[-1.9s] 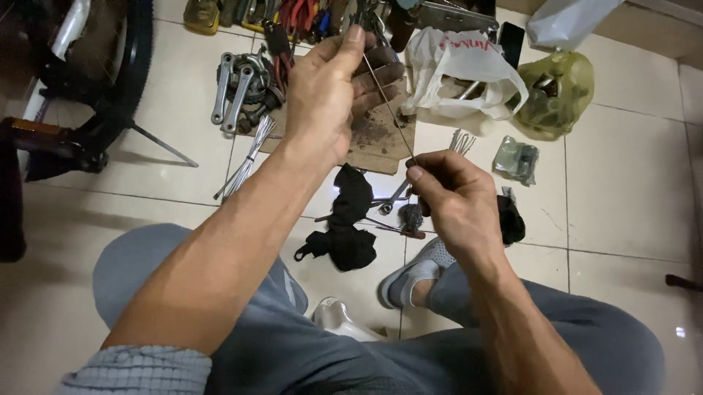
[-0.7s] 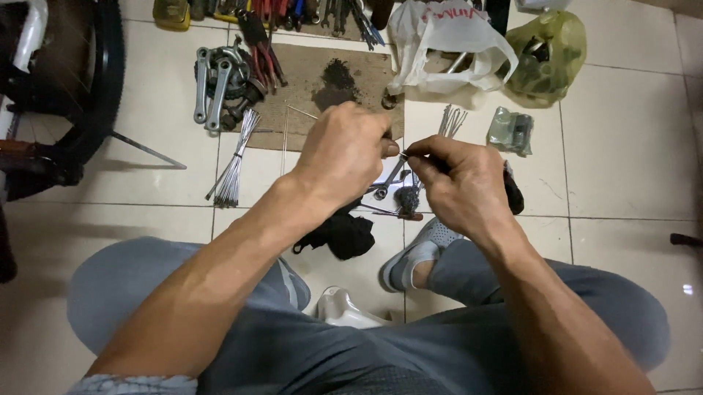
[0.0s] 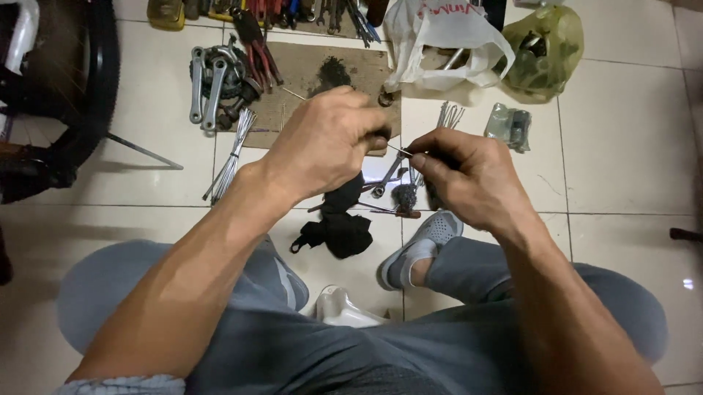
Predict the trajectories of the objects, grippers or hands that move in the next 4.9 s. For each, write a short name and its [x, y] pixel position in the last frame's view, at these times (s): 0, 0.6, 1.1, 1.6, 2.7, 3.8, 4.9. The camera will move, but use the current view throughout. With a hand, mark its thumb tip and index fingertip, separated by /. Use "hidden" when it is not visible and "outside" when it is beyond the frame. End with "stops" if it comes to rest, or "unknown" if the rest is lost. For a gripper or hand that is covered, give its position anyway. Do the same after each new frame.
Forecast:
thin metal bicycle spoke: [368, 134] [388, 141] [401, 146] [405, 150] [454, 138] [469, 129] [454, 144]
left hand: [384, 136]/[383, 141] [378, 125]/[385, 128] [387, 129]/[405, 134] [393, 142]/[403, 140] [406, 135]/[418, 139] [414, 163]/[434, 160] [448, 152]/[435, 172]
right hand: [420, 162]/[409, 154] [414, 149]/[418, 149] [416, 145]/[432, 152] [418, 143]/[439, 160] [428, 124]/[449, 135] [477, 121]/[537, 53] [473, 133]/[504, 124]

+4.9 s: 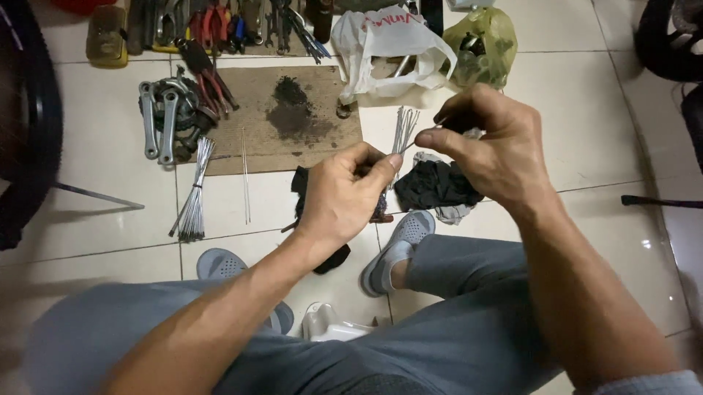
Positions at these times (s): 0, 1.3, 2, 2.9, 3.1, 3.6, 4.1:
thin metal bicycle spoke: [402, 151] [340, 168] [329, 165] [333, 177] [329, 176] [337, 173] [364, 146]
left hand: [398, 159]/[389, 180] [395, 155]/[363, 172] [379, 156]/[369, 155] [396, 160]/[367, 172] [394, 160]/[363, 171] [396, 156]/[365, 165] [358, 153]/[362, 138]
right hand: [417, 139]/[443, 127] [428, 139]/[454, 144] [417, 146]/[431, 136] [418, 158]/[428, 160] [415, 156]/[430, 156] [411, 151]/[432, 151] [425, 144]/[447, 142]

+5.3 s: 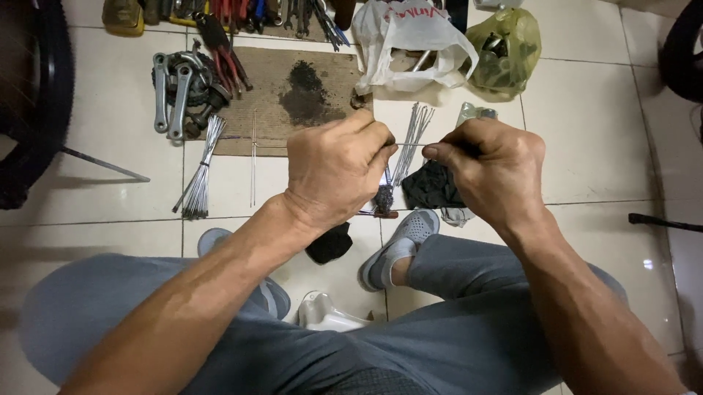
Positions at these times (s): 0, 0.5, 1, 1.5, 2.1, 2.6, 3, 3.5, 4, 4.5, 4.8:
thin metal bicycle spoke: [402, 144] [389, 141] [394, 147] [390, 149] [385, 148] [391, 147] [388, 147] [395, 151] [394, 145] [390, 138] [390, 140]
left hand: [396, 144]/[388, 140] [373, 139]/[377, 124] [385, 147]/[389, 131] [377, 134]/[385, 147] [376, 136]/[384, 148] [380, 139]/[383, 142] [385, 141]/[385, 138] [387, 144]/[391, 149] [380, 132]/[391, 140] [363, 126]/[360, 133] [365, 126]/[355, 134]
right hand: [424, 148]/[440, 148] [421, 152]/[428, 144] [414, 146]/[427, 144] [412, 150]/[423, 151] [409, 149]/[430, 152] [418, 150]/[424, 148] [410, 147]/[423, 148] [411, 148]/[425, 152] [412, 144]/[425, 147] [430, 141]/[435, 138] [427, 141]/[436, 138]

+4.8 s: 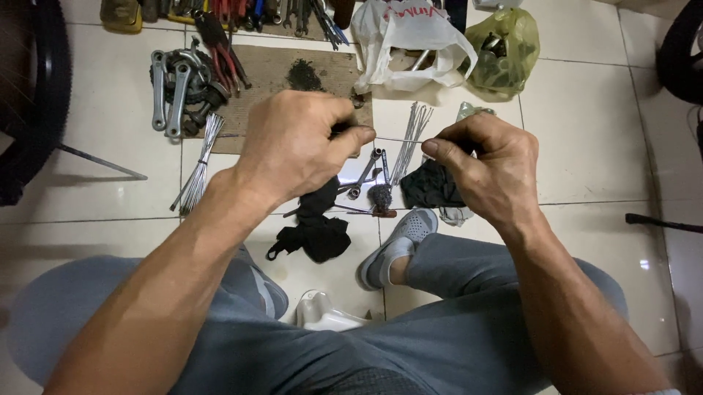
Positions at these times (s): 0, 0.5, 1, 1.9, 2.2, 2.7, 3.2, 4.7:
thin metal bicycle spoke: [390, 138] [394, 141] [398, 150] [354, 115] [327, 112] [314, 126] [322, 117] [332, 114]
left hand: [365, 124]/[355, 133] [377, 128]/[356, 138] [381, 141]/[361, 148] [282, 17]/outside [270, 2]/outside [274, 6]/[277, 6] [274, 8]/[282, 13] [283, 15]/[297, 17]
right hand: [427, 140]/[436, 137] [418, 145]/[431, 144] [419, 146]/[444, 156] [399, 176]/[397, 170] [361, 186]/[367, 188] [335, 190]/[324, 172] [336, 147]/[344, 177] [348, 159]/[332, 146]

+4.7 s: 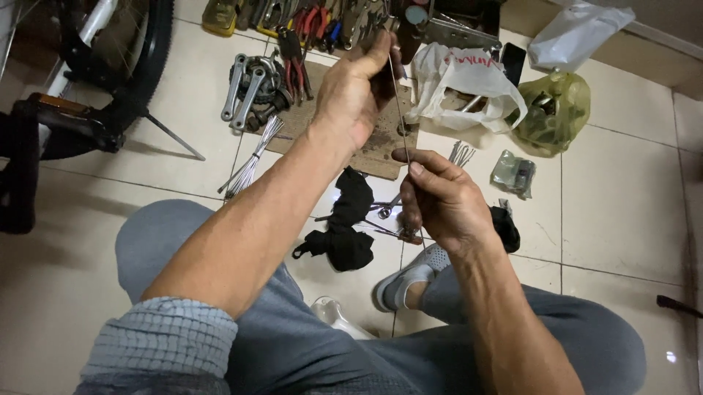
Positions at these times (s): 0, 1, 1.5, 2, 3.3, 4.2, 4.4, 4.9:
thin metal bicycle spoke: [403, 127] [390, 123] [392, 136] [397, 137] [402, 129] [396, 131] stops
left hand: [383, 40]/[391, 44] [372, 41]/[375, 43] [384, 62]/[386, 67] [384, 58]/[385, 63] [389, 59]/[394, 49] [388, 65]/[390, 57] [378, 52]/[378, 49] [384, 52]/[385, 49]
right hand: [410, 167]/[396, 155] [401, 160]/[388, 170] [398, 152]/[399, 184] [399, 147]/[414, 181] [406, 162]/[399, 165] [397, 147]/[414, 177] [411, 154]/[412, 168] [400, 180]/[393, 171]

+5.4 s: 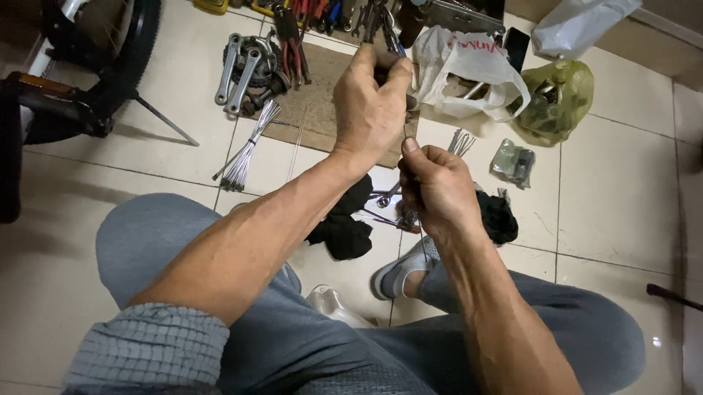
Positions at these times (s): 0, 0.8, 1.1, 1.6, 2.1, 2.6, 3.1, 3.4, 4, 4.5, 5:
thin metal bicycle spoke: [404, 133] [410, 132] [406, 132] [398, 131] [405, 130] [413, 124] [412, 131] [421, 132] [412, 133] [411, 129] [410, 125]
left hand: [404, 63]/[401, 71] [403, 36]/[405, 32] [399, 43]/[397, 41] [383, 36]/[385, 36] [381, 30]/[383, 33] [410, 35]/[413, 44] [426, 49]/[427, 57] [423, 25]/[431, 27] [394, 29]/[397, 30] [388, 16]/[402, 16] [383, 9]/[387, 2]
right hand: [405, 138]/[417, 171] [411, 151]/[400, 138] [406, 139]/[406, 168] [404, 154]/[398, 161] [412, 165]/[399, 156] [414, 135]/[422, 162] [408, 148]/[414, 175] [419, 150]/[415, 168] [416, 159]/[409, 151] [419, 164]/[411, 146] [421, 161]/[416, 160]

